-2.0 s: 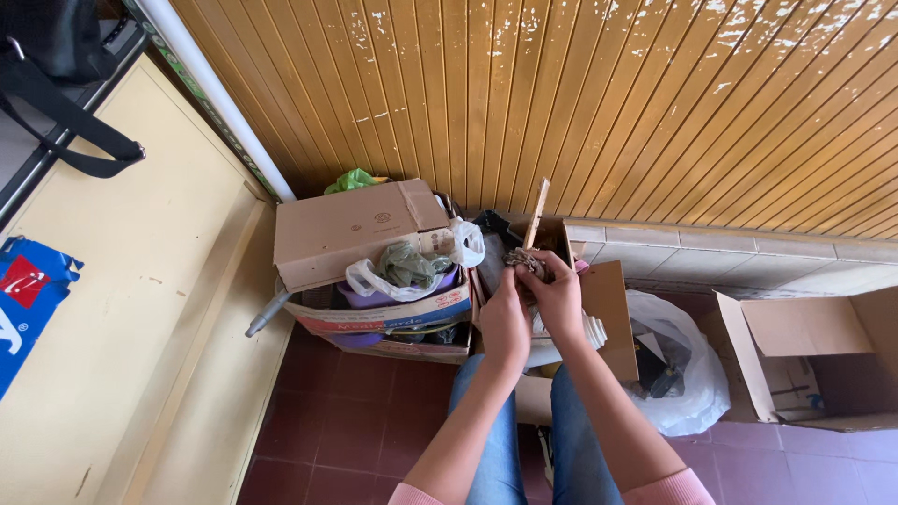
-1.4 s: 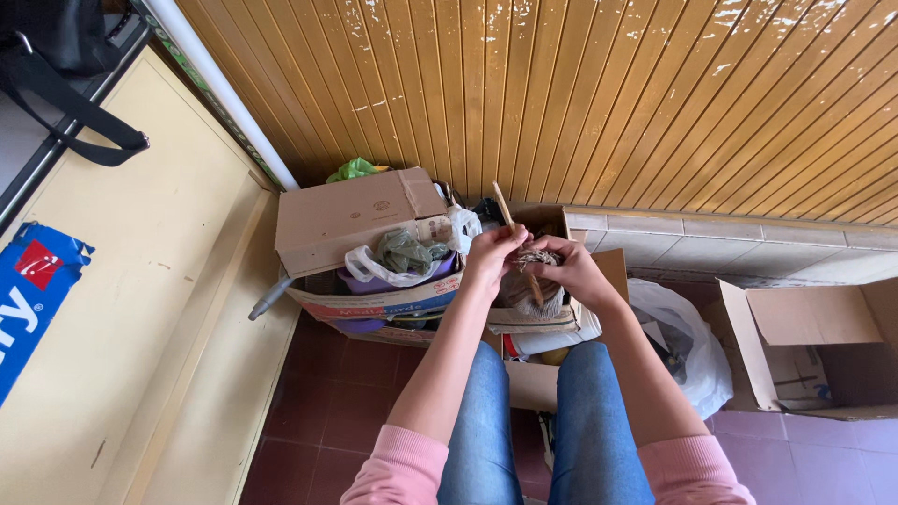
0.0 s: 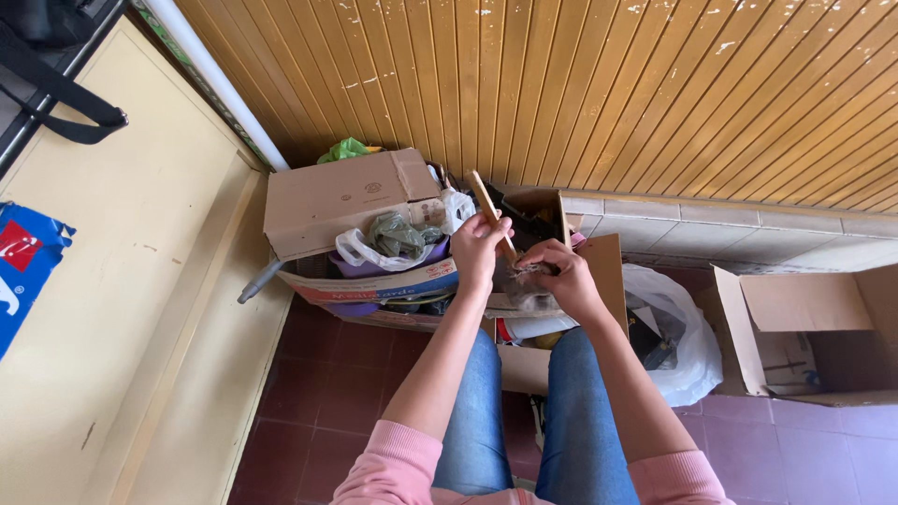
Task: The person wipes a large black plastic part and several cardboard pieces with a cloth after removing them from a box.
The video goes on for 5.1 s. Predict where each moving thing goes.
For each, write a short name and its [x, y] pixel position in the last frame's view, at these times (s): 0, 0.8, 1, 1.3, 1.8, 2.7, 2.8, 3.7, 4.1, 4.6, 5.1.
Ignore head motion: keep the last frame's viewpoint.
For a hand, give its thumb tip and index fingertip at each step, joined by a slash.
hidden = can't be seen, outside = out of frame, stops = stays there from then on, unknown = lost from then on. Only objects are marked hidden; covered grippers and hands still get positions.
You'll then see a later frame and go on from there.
flat yellow-brown wooden strip: [497, 224] [499, 222] [476, 207] [479, 208] [461, 193] [458, 185] [467, 199] [490, 231] [494, 241] [530, 232] [535, 231]
frayed brown cloth: [530, 283] [534, 280] [543, 291] [541, 272] [552, 274] [548, 275] [548, 266] [528, 266] [548, 266] [545, 267] [543, 271]
left hand: [513, 219]/[499, 210] [512, 215]/[497, 204] [490, 197]/[473, 191] [488, 195]/[476, 191] [474, 183]/[459, 179] [473, 187]/[457, 168] [472, 190]/[462, 183] [532, 239]/[507, 233] [468, 213]/[503, 222] [523, 246]/[520, 225] [521, 253]/[523, 236]
right hand: [519, 277]/[518, 264] [530, 270]/[530, 257] [531, 281]/[531, 268] [531, 269]/[534, 257] [551, 265]/[548, 246] [542, 245]/[557, 235] [551, 235]/[558, 234] [514, 268]/[522, 231] [561, 234]/[559, 234] [539, 237]/[550, 230] [542, 228]/[555, 221]

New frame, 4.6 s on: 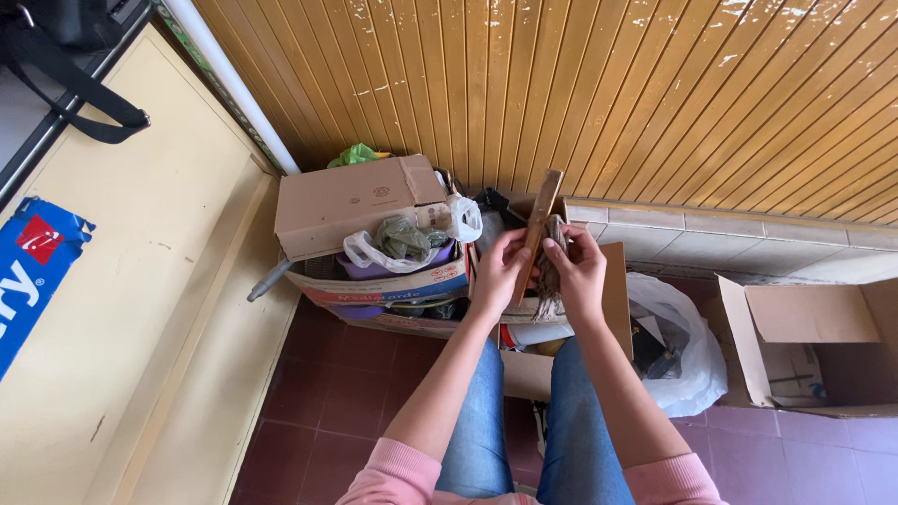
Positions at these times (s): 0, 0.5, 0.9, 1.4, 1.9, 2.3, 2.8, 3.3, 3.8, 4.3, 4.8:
flat yellow-brown wooden strip: [536, 236] [541, 234] [544, 240] [542, 257] [522, 248] [520, 260] [523, 254] [532, 241] [523, 241] [526, 252] [525, 253]
frayed brown cloth: [550, 269] [549, 273] [562, 266] [596, 240] [580, 232] [579, 262] [552, 274] [551, 276] [552, 274] [549, 290] [562, 277]
left hand: [529, 249]/[526, 229] [527, 255]/[529, 239] [528, 264]/[530, 246] [522, 281]/[525, 264] [502, 275]/[514, 262] [510, 276]/[513, 262] [503, 276]/[510, 260] [520, 270]/[521, 254] stops
right hand: [545, 240]/[556, 234] [548, 231]/[561, 224] [565, 217]/[575, 211] [607, 194]/[618, 194] [555, 232]/[542, 223] [531, 271]/[513, 266] [567, 248]/[567, 238] [548, 257]/[544, 245] [557, 250]/[550, 240] [544, 257]/[544, 240] [563, 250]/[561, 234]

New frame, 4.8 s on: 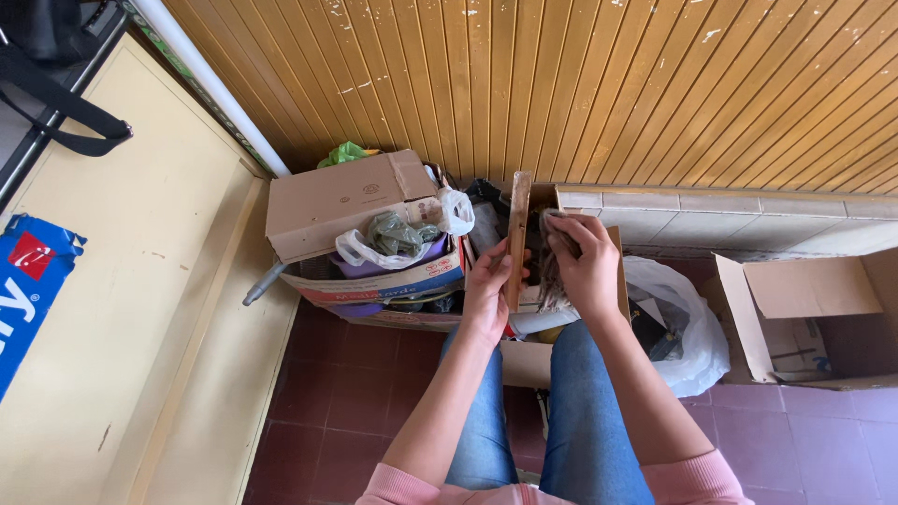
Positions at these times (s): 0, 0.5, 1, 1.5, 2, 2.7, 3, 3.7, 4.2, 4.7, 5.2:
flat yellow-brown wooden strip: [516, 240] [514, 240] [527, 244] [525, 261] [511, 244] [504, 249] [511, 246] [519, 245] [522, 240] [523, 232] [523, 248]
frayed brown cloth: [553, 261] [542, 271] [549, 250] [568, 229] [562, 239] [554, 248] [546, 257] [555, 256] [562, 246] [525, 258] [552, 259]
left hand: [512, 257]/[509, 239] [510, 254]/[506, 240] [521, 262]/[518, 244] [513, 281]/[512, 263] [503, 278]/[506, 262] [482, 290]/[495, 271] [485, 285]/[502, 267] [496, 277]/[510, 263] [513, 278]/[510, 259] [524, 268]/[522, 251] [518, 272]/[516, 250]
right hand: [552, 234]/[549, 218] [536, 260]/[520, 249] [553, 245]/[540, 232] [584, 197]/[580, 188] [538, 245]/[518, 241] [572, 229]/[552, 206] [566, 222]/[551, 203] [552, 219]/[559, 207] [574, 199]/[583, 191] [524, 260]/[510, 247] [575, 232]/[574, 218]

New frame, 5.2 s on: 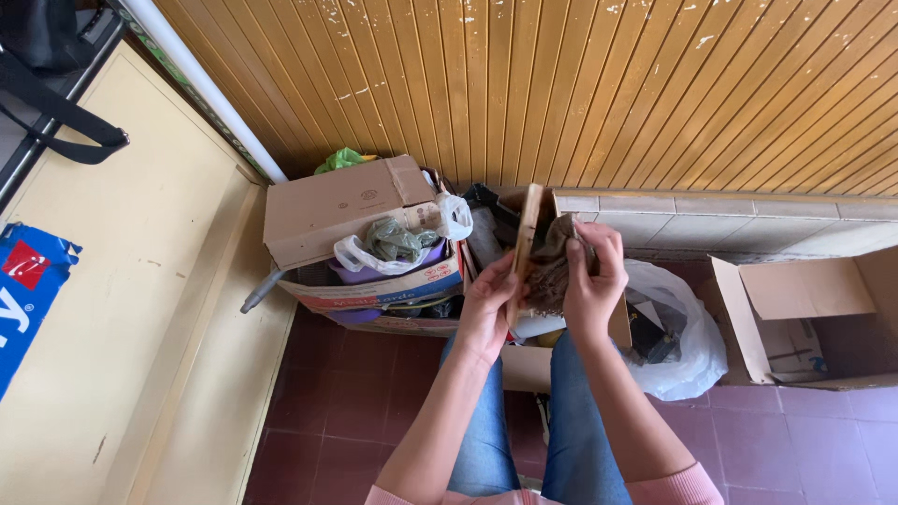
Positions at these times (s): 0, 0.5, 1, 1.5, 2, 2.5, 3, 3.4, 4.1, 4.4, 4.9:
flat yellow-brown wooden strip: [522, 252] [499, 226] [512, 217] [494, 218] [493, 211] [495, 210] [510, 222] [514, 228] [524, 239] [496, 214] [547, 212]
frayed brown cloth: [553, 264] [518, 279] [519, 250] [522, 290] [509, 287] [510, 288] [532, 223] [516, 234] [547, 232] [557, 261] [618, 324]
left hand: [518, 277]/[516, 255] [497, 250]/[492, 228] [483, 231]/[517, 215] [483, 227]/[506, 224] [482, 225]/[504, 212] [482, 222]/[503, 210] [500, 231]/[518, 235] [499, 242]/[510, 246] [507, 254]/[512, 257] [489, 223]/[508, 214] [559, 220]/[568, 205]
right hand: [575, 237]/[574, 223] [520, 278]/[508, 265] [518, 253]/[511, 233] [530, 260]/[519, 254] [513, 277]/[492, 255] [521, 271]/[497, 245] [529, 227]/[512, 197] [522, 239]/[500, 213] [564, 192]/[553, 168] [579, 203]/[570, 193] [588, 278]/[592, 269]

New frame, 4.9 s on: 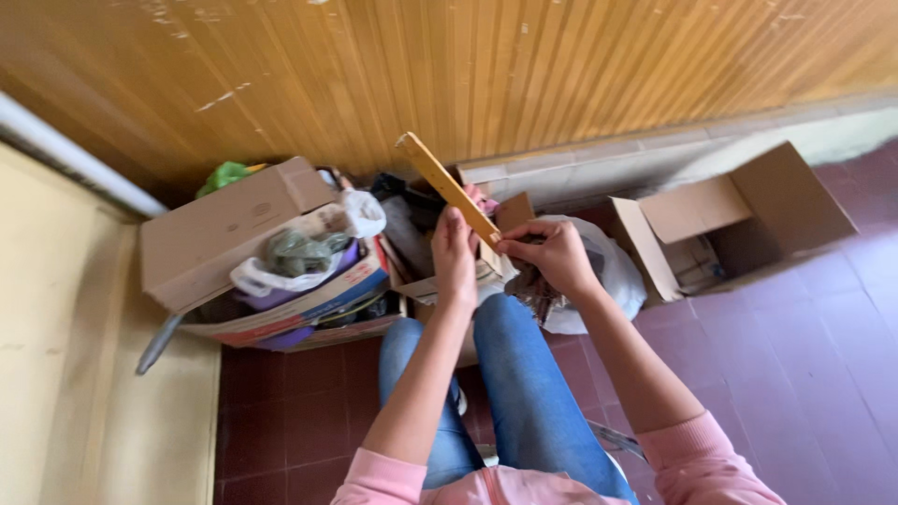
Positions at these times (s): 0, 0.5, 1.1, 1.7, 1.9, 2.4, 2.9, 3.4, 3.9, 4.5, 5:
flat yellow-brown wooden strip: [450, 192] [585, 237] [682, 271] [683, 259] [683, 259] [683, 259] [683, 259] [683, 259] [683, 259] hidden hidden
frayed brown cloth: [535, 289] [605, 333] [645, 313] [619, 309] [601, 279] [554, 254] [578, 284] [573, 284] [568, 257] [584, 215] [552, 209]
large dusty black plastic part: [407, 234] [407, 234] [407, 234] [407, 234] [407, 234] [407, 234] [415, 237] [415, 222] [394, 201] [366, 204] [333, 201]
left hand: [456, 201]/[463, 183] [436, 256]/[447, 242] [450, 277]/[456, 271] [405, 284]/[406, 276] [380, 298]/[381, 286] [405, 269]/[405, 263] [414, 254]/[416, 252] [422, 240]/[419, 238] [388, 244]/[384, 234] [369, 253]/[363, 241] [350, 239]/[342, 231]
right hand: [498, 251]/[500, 242] [599, 277]/[602, 276] [677, 277]/[672, 294] [648, 258]/[638, 275] [632, 229]/[616, 240] [591, 206]/[585, 217] [609, 245]/[601, 246] [607, 243]/[602, 252] [602, 231]/[597, 218] [581, 175]/[605, 188] [567, 169]/[551, 174]

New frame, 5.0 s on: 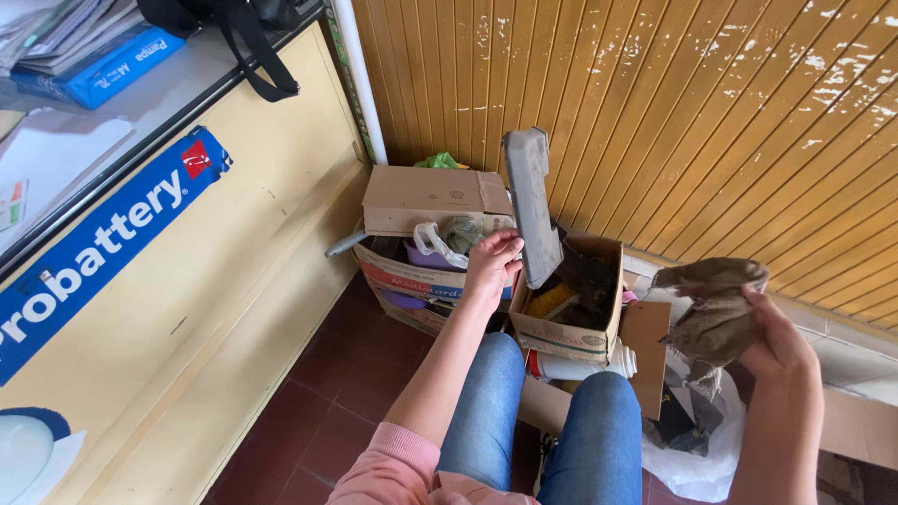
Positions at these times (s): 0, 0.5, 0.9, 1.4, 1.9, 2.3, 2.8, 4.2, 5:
frayed brown cloth: [710, 311] [666, 244] [655, 228] [591, 223] [581, 223] [574, 210] [595, 235] [639, 223] [603, 202]
large dusty black plastic part: [532, 206] [532, 211] [534, 206] [577, 193] [575, 191] [558, 181] [582, 211] [562, 222] [562, 232]
left hand: [524, 240]/[521, 232] [527, 236]/[521, 229] [533, 232]/[527, 224] [560, 243]/[563, 231] [552, 252]/[561, 241] [558, 248]/[562, 232] [559, 239]/[559, 228] [575, 224]/[547, 225] [570, 243]/[565, 243]
right hand: [746, 282]/[725, 282] [748, 223]/[697, 204] [679, 228]/[671, 208] [566, 225]/[618, 188] [563, 223]/[604, 210] [563, 208]/[599, 202] [609, 189]/[627, 208] [684, 190]/[679, 195] [564, 228]/[579, 234]

